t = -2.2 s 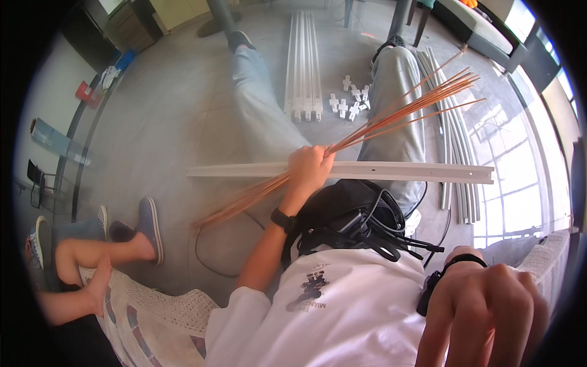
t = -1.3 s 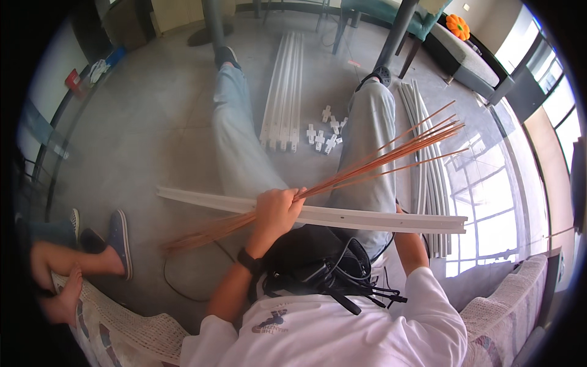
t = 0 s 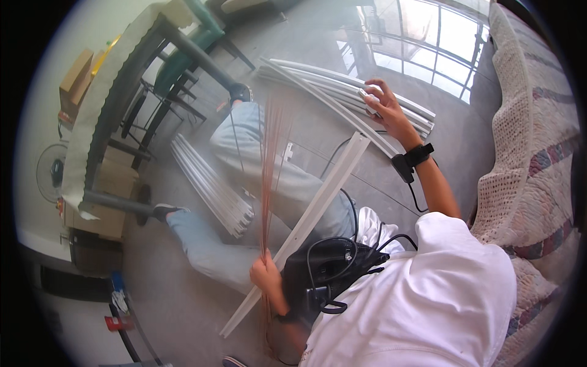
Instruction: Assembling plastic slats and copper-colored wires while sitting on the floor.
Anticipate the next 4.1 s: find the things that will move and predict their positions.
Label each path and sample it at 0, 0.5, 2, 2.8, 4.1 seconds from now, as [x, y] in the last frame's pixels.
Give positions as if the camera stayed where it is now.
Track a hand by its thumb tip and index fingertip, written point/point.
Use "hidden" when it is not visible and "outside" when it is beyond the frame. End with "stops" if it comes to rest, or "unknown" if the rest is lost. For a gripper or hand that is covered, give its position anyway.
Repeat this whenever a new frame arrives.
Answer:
bundle of copper wires: [267, 225] [258, 229] [249, 229] [164, 219] [232, 226]
white plastic slat: [295, 239] [294, 232] [274, 248] [198, 185] [197, 186]
left hand: [267, 250]/[268, 259] [261, 247]/[263, 258] [241, 239]/[245, 245] [162, 226]/[170, 227] [217, 231]/[223, 242]
right hand: [365, 101]/[359, 96] [371, 130]/[370, 128] [368, 164]/[362, 158] [267, 197]/[277, 203] [233, 236]/[225, 228]

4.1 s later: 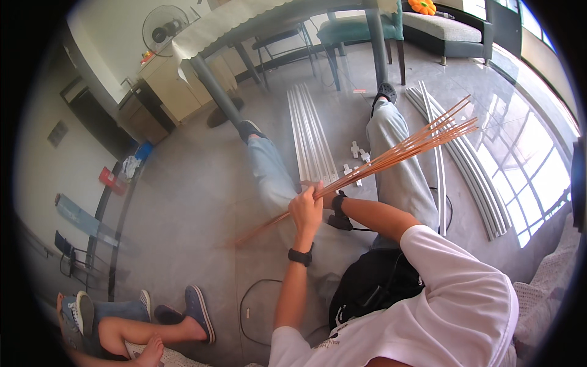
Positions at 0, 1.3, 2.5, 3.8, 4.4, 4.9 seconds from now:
bundle of copper wires: [335, 186] [340, 190] [323, 159] [342, 181] [353, 197] [354, 216]
white plastic slat: [437, 147] [437, 147] [437, 147] [437, 144] [471, 75] [319, 160]
left hand: [320, 180]/[313, 193] [324, 185]/[316, 199] [295, 189]/[291, 188] [312, 195]/[309, 199] [323, 196]/[320, 201] [335, 200]/[334, 177]
right hand: [305, 196]/[303, 184] [308, 203]/[312, 203] [394, 108]/[389, 110] [432, 185]/[438, 187] [485, 133]/[488, 136] [414, 177]/[422, 165]

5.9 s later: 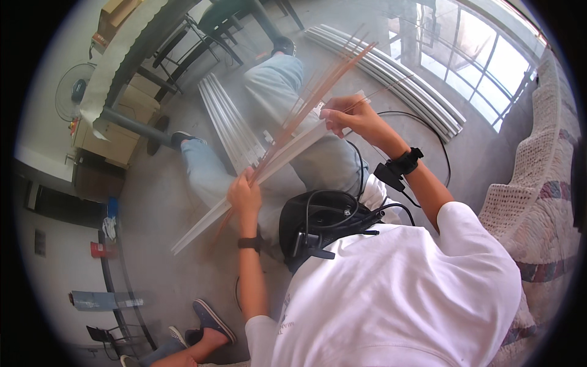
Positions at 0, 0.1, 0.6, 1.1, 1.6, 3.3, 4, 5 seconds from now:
bundle of copper wires: [273, 151] [270, 152] [270, 149] [267, 154] hidden [240, 147] [233, 156] [233, 154]
white plastic slat: [260, 174] [258, 175] [259, 173] [256, 178] hidden [247, 183] stops
thin copper wire: [295, 139] [297, 138] [362, 82] [363, 94] [368, 83] [430, 75] [425, 94] [423, 95]
right hand: [328, 108]/[327, 119] [329, 110]/[328, 119] [422, 41]/[414, 45] [287, 150]/[284, 153] [295, 140]/[293, 141] [436, 70]/[425, 75] [437, 88]/[428, 93] [440, 87]/[429, 92]

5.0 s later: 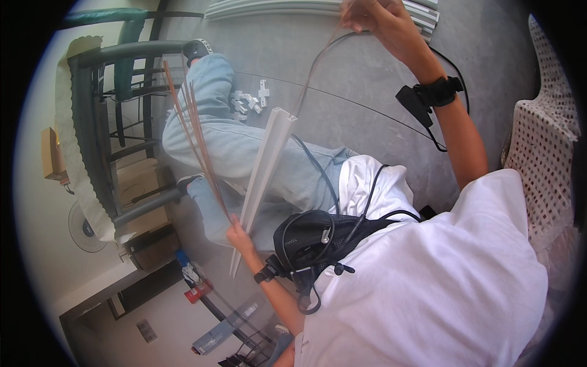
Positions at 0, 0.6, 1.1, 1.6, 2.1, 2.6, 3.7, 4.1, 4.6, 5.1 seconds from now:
thin copper wire: [345, 15] [345, 16] [344, 16] [345, 15] [343, 17] [341, 18] [340, 18] [331, 19] [317, 26] [321, 23]
right hand: outside/[351, 4] outside/[351, 5] outside/[349, 6] outside/[350, 5] outside/[351, 3] outside/[351, 3] outside/[348, 2] outside outside outside

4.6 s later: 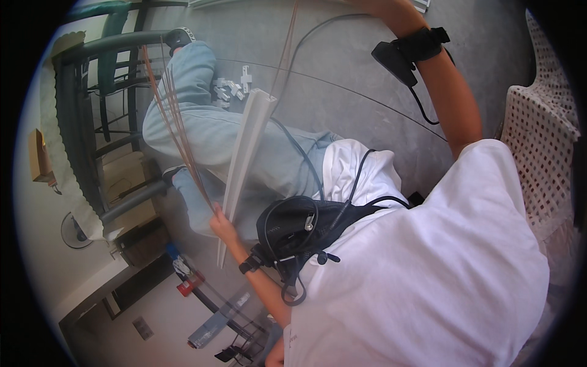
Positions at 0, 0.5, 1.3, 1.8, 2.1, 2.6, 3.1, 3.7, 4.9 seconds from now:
thin copper wire: [297, 6] [301, 2] [303, 3] [300, 2] [296, 4] [292, 4] [284, 7] [297, 33] [290, 44]
right hand: outside outside outside outside outside outside outside [289, 48]/[292, 58] [286, 47]/[289, 61]

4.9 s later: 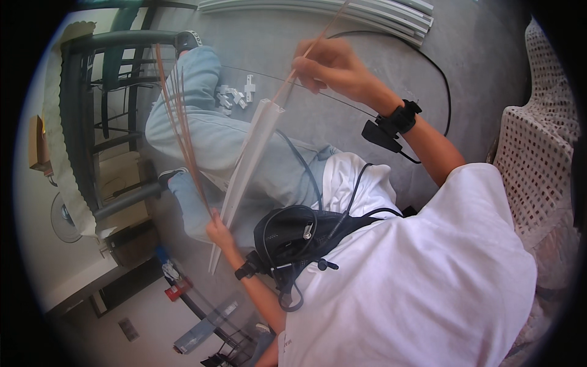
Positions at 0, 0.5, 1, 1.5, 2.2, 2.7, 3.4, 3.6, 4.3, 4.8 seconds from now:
thin copper wire: [302, 59] [301, 62] [293, 75] [299, 62] [295, 64] [313, 41] [326, 15] [339, 8] stops
right hand: [298, 62]/[299, 75] [297, 65]/[297, 80] [279, 97]/[281, 106] [297, 62]/[295, 71] [297, 63]/[294, 74] [307, 49]/[300, 58] outside/[326, 22] outside/[341, 2] outside/[352, 2] outside

